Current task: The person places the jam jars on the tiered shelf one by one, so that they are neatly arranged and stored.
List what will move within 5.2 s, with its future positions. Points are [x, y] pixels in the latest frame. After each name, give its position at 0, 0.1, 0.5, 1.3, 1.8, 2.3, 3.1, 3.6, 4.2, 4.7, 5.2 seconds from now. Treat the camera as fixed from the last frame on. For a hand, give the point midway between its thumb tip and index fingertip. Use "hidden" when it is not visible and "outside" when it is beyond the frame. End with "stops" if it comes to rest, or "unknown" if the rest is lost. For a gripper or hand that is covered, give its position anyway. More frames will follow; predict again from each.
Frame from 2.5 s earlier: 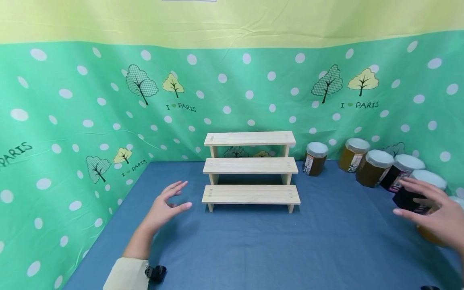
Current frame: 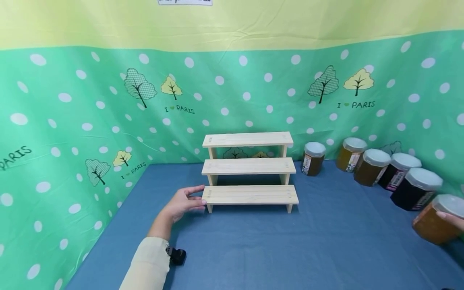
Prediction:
orange jam jar with pale lid: hidden hidden [424, 215] [392, 207] [381, 205] [367, 204] [340, 202] [327, 202] [306, 200] [289, 195] [275, 184]

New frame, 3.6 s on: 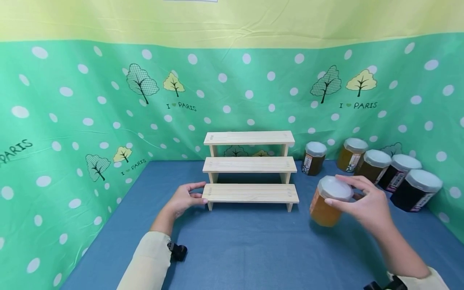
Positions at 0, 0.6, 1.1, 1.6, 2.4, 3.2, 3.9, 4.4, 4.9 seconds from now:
orange jam jar with pale lid: [330, 201] [309, 199] [293, 195] [279, 183] [257, 157] [245, 130] [246, 127] [244, 125] [238, 123]
right hand: [331, 188] [308, 186] [290, 180] [275, 168] [250, 142] [238, 114] stops

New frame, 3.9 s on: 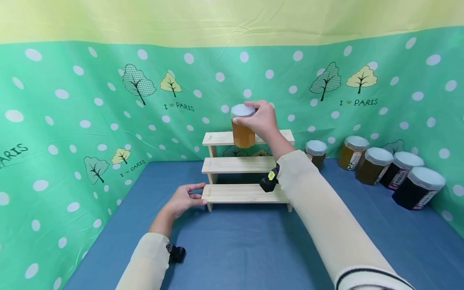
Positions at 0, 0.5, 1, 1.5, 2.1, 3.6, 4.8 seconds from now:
orange jam jar with pale lid: [244, 126] [242, 125] [236, 123] [227, 121] stops
right hand: [237, 110] [238, 112] [237, 113] [227, 111] [233, 117] [261, 144] [295, 159]

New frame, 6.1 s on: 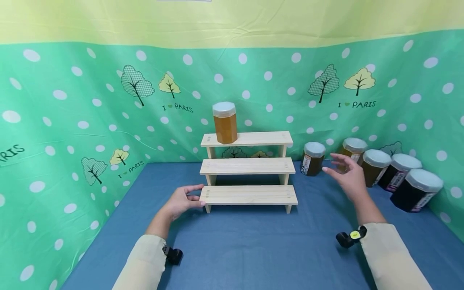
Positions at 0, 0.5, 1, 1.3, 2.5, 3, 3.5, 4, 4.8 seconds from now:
brown jam jar with white label: [312, 159] [312, 159] [312, 159] [313, 158] [314, 165] [314, 168] [315, 170] [318, 171] [317, 164]
right hand: [327, 161] [324, 159] [320, 155] [318, 153] [319, 157] [320, 158] [321, 160] [324, 162] [323, 152]

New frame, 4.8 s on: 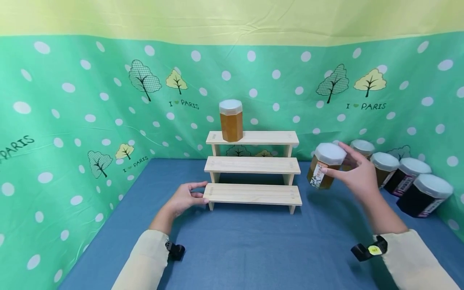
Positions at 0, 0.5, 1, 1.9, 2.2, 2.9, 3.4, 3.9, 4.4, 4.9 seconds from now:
brown jam jar with white label: [326, 166] [320, 159] [310, 152] [292, 138] [287, 133] [278, 125] [276, 123] [275, 122] stops
right hand: [331, 154] [326, 146] [315, 138] [294, 122] [287, 117] [278, 111] [277, 109] [277, 108] [276, 107] [284, 112]

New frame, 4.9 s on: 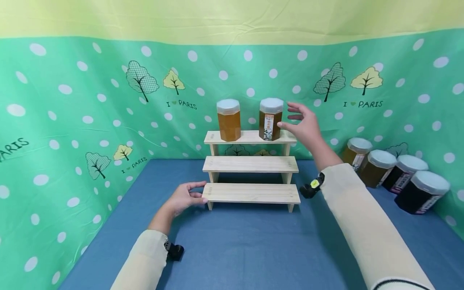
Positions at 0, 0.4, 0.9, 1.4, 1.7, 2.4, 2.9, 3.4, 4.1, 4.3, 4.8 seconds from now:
right hand: [281, 111] [285, 118] [294, 128] [306, 140] [315, 146] [346, 162] [375, 171] [405, 177] [445, 188] [451, 190] [443, 189]

